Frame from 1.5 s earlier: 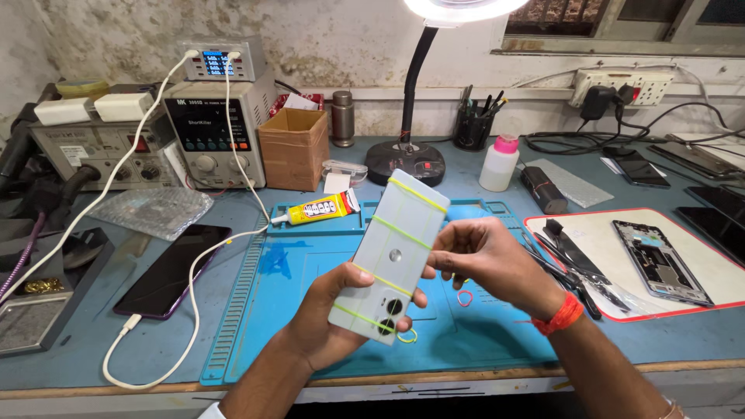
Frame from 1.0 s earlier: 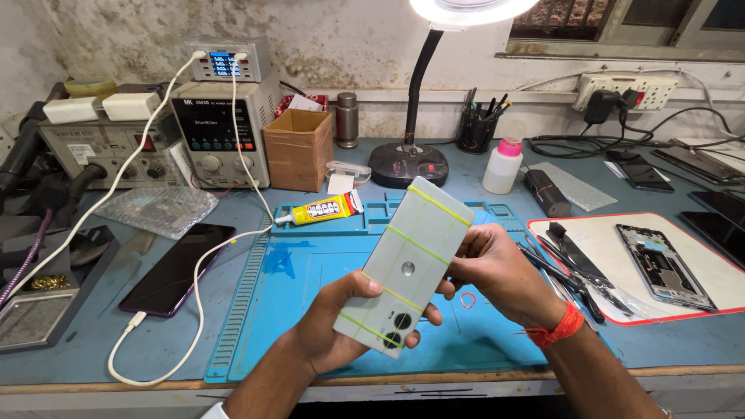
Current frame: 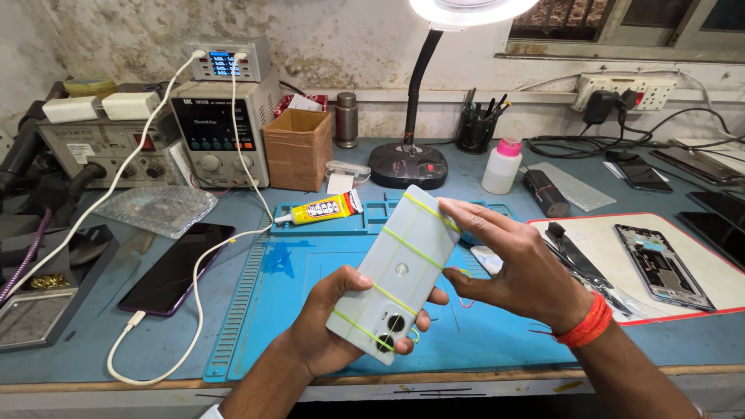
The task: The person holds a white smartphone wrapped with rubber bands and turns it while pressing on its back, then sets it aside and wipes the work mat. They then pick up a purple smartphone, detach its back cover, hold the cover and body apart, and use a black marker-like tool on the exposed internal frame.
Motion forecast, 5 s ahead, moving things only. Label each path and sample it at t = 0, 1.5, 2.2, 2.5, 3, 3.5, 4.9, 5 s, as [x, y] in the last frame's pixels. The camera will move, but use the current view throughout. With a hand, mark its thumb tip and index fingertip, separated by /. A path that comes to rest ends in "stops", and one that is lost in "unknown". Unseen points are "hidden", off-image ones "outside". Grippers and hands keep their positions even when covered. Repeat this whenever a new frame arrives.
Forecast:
white smartphone wrapped with rubber bands: [396, 274] [433, 327] [408, 260] [404, 262] [404, 268] [404, 253] [417, 302] [417, 303]
left hand: [367, 274]/[434, 267] [399, 325]/[458, 289] [414, 275]/[405, 213] [414, 266]/[399, 224] [410, 274]/[391, 251] [365, 242]/[395, 227] [393, 274]/[444, 261] [394, 273]/[459, 284]
right hand: [448, 276]/[440, 200] [433, 252]/[446, 276] [424, 263]/[431, 221] [405, 255]/[413, 221] [402, 265]/[414, 253] [432, 246]/[436, 225] [459, 254]/[431, 258] [457, 260]/[425, 252]

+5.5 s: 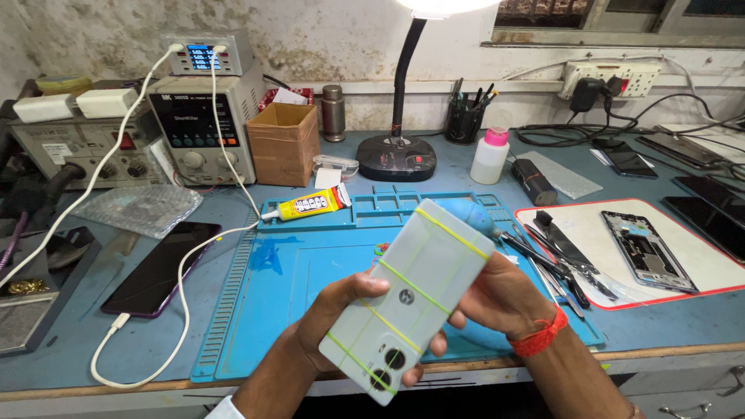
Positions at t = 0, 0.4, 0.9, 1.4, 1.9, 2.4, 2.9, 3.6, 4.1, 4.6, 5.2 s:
white smartphone wrapped with rubber bands: [406, 300] [396, 298] [368, 256] [419, 273] [392, 285] [438, 327] [407, 289] [396, 268] [387, 268] [389, 267] [409, 258]
pink rubber band: hidden [499, 195] [405, 223] [430, 268] [411, 264] [456, 307] [426, 281] [404, 226] [394, 229] [396, 229] [418, 245]
left hand: [378, 278]/[450, 288] [381, 296]/[421, 263] [350, 257]/[406, 232] [386, 315]/[439, 249] [378, 306]/[432, 274] [391, 375]/[467, 302] [399, 326]/[419, 252] [399, 276]/[419, 228] [390, 264]/[397, 221] [393, 269]/[393, 222] [414, 293]/[420, 237]
right hand: [469, 240]/[427, 244] [655, 218]/[561, 187] [523, 240]/[524, 279] [478, 228]/[434, 214] [474, 368]/[428, 291] [513, 244]/[480, 261] [453, 310]/[436, 263] [455, 252]/[457, 219] [429, 245]/[428, 238] [435, 239]/[439, 210] [435, 244]/[432, 202]

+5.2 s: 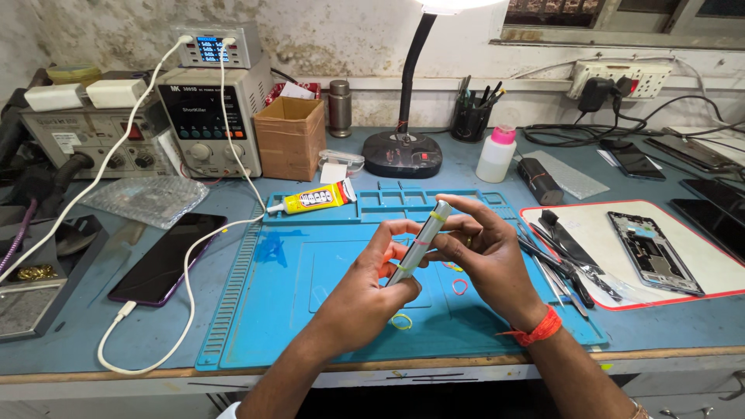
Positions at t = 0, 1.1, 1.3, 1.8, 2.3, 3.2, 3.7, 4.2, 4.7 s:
right hand: [439, 241]/[437, 199] [432, 226]/[425, 217] [454, 203]/[425, 212] [451, 204]/[425, 209] [441, 215]/[421, 207] [451, 206]/[428, 202] [434, 210]/[427, 211] [433, 213]/[424, 209] [456, 196]/[430, 209]

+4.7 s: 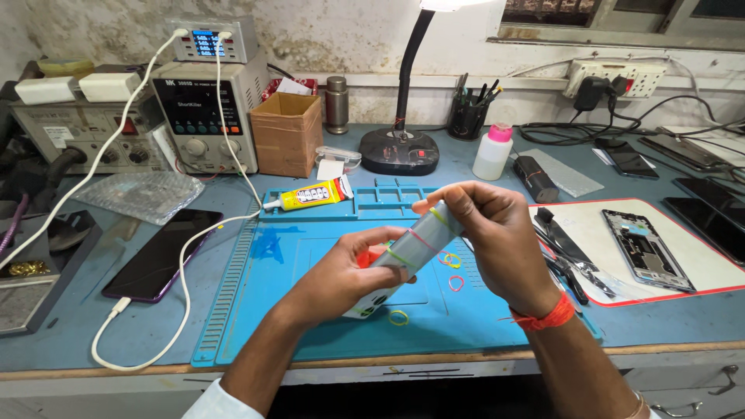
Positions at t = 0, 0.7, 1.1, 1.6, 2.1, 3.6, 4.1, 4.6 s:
white smartphone wrapped with rubber bands: [406, 255] [392, 288] stops
pink rubber band: [421, 240] [417, 286] stops
left hand: [407, 276]/[422, 239] [390, 292]/[393, 263] stops
right hand: [453, 193]/[427, 206] [463, 270]/[440, 259] [453, 263]/[441, 262] [445, 266]/[434, 275] [441, 261]/[431, 271] [453, 268]/[435, 265] [430, 256]/[434, 270] [459, 249]/[448, 266]

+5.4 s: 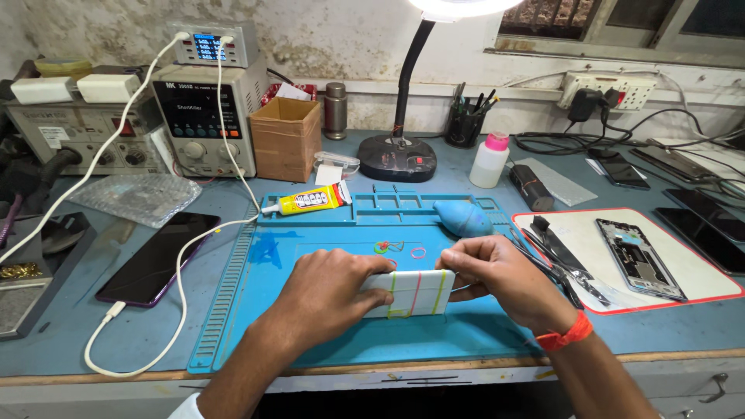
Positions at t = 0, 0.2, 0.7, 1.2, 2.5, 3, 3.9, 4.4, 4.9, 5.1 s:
white smartphone wrapped with rubber bands: [391, 294] [389, 292] [382, 298] [384, 296] [414, 261] [410, 261] [417, 254] stops
pink rubber band: [416, 293] [414, 291] [420, 295] [418, 295] [448, 271] [445, 273] [448, 273] [452, 276] [448, 279] [447, 280]
left hand: [391, 303]/[393, 272] [385, 300]/[384, 268] [345, 298]/[340, 282] [388, 282]/[373, 282] [386, 273]/[361, 226] [403, 287]/[355, 224] [395, 266]/[346, 213] [385, 264]/[362, 215] [364, 258]/[372, 235] [363, 259]/[373, 240]
right hand: [446, 254]/[445, 276] [452, 259]/[439, 262] [444, 288]/[435, 275] [442, 286]/[433, 272] [469, 261]/[449, 253] [466, 265]/[447, 253] [469, 267]/[448, 257] [471, 268]/[453, 251] stops

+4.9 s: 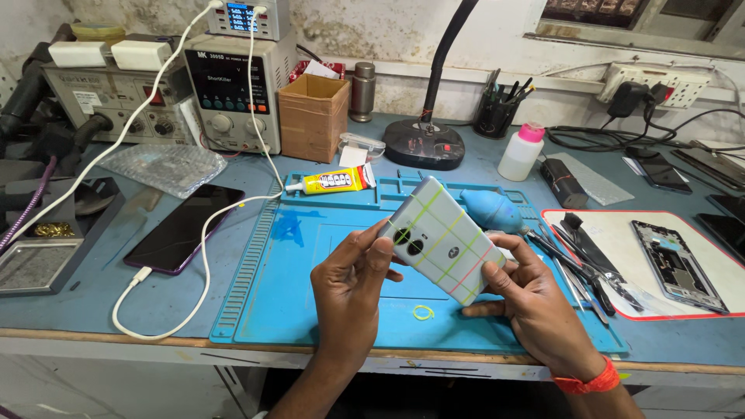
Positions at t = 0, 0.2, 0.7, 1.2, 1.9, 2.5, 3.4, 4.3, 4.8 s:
white smartphone wrapped with rubber bands: [443, 243] [443, 244] [437, 254] [429, 268] [427, 268] [430, 270] [449, 254] [451, 287] [453, 288]
left hand: [387, 243]/[396, 220] [386, 244]/[396, 226] [386, 238]/[388, 211] [386, 233]/[395, 224] [378, 256]/[383, 207] [373, 244]/[385, 230] [433, 274]/[427, 225] [453, 307]/[450, 265] [455, 304]/[451, 262]
right hand: [491, 264]/[480, 241] [491, 264]/[478, 240] [483, 270]/[474, 252] [479, 274]/[468, 257] [482, 267]/[471, 255] [486, 267]/[474, 255] [496, 266]/[481, 249] [481, 293]/[478, 235] [459, 283]/[455, 272]

